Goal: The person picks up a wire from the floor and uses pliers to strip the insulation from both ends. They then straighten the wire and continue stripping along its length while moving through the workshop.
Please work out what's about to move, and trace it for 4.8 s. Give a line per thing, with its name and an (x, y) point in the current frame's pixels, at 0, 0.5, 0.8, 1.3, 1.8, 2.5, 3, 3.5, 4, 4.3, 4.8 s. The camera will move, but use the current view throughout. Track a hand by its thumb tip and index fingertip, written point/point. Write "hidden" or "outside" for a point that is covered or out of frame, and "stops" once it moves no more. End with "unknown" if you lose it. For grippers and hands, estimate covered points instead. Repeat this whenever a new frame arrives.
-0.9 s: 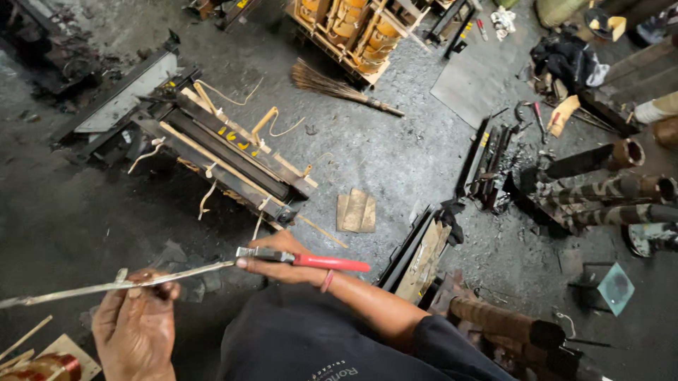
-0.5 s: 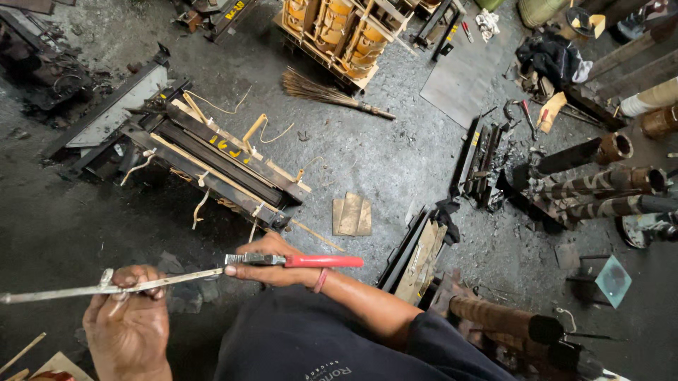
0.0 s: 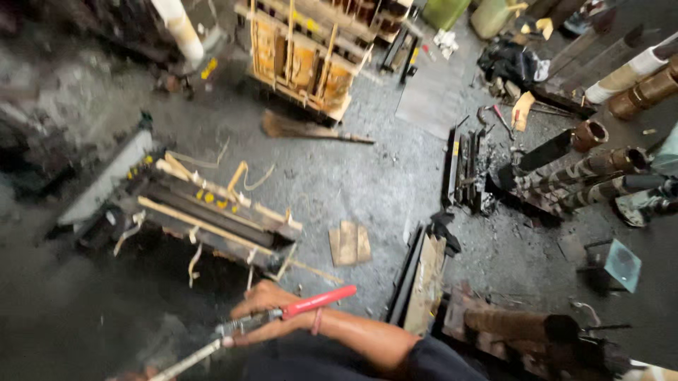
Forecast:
red-handled pliers: (288, 311) (291, 324) (275, 333) (285, 347) (314, 288) (243, 269) (247, 281) (247, 240) (272, 287) (249, 330) (256, 315)
long flat white wire: (182, 363) outside outside outside (137, 310) (138, 234) (162, 216) (167, 217) (137, 207) (74, 322) (77, 351)
left hand: (152, 339)/(161, 329) (169, 351)/(176, 342) (141, 380)/(142, 369) (145, 370)/(139, 361) (145, 342)/(135, 327) (160, 312)/(160, 306) (173, 307)/(179, 304) (163, 312)/(171, 315) (152, 302)/(155, 289) (99, 322)/(77, 310) (46, 369)/(57, 361)
right hand: (234, 343)/(250, 332) (232, 357)/(246, 344) (214, 368)/(227, 353) (238, 345)/(228, 341) (250, 294)/(279, 282) (178, 298)/(216, 280) (184, 259)/(208, 272) (188, 257)/(211, 273) (211, 290)/(217, 292) (193, 355)/(198, 345) (189, 348)/(208, 353)

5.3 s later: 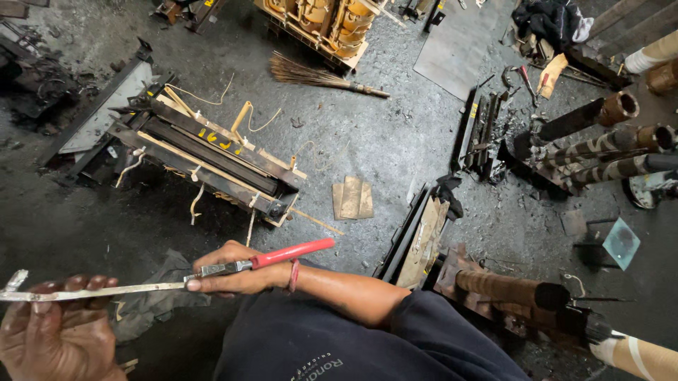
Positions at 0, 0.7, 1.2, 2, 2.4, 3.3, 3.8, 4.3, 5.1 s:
red-handled pliers: (261, 260) (254, 269) (250, 264) (254, 262) (236, 297) (240, 287) (412, 143) (280, 236) (134, 299)
long flat white wire: (74, 295) (59, 309) (64, 328) (54, 302) (42, 355) (52, 325) (365, 45) (92, 243) (29, 301)
left hand: (46, 302)/(60, 301) (40, 310)/(51, 314) (15, 351)/(29, 340) (82, 304)/(74, 293) (14, 364)/(28, 348) (87, 320)/(115, 319) (141, 302)/(152, 297) (65, 264)/(69, 240) (137, 341)/(122, 339)
right hand: (192, 288)/(213, 292) (183, 299)/(201, 295) (178, 299)/(203, 302) (179, 292)/(194, 293) (170, 333)/(167, 310) (196, 315)/(182, 295) (367, 103)/(365, 120) (209, 248)/(232, 250) (34, 303)/(66, 315)

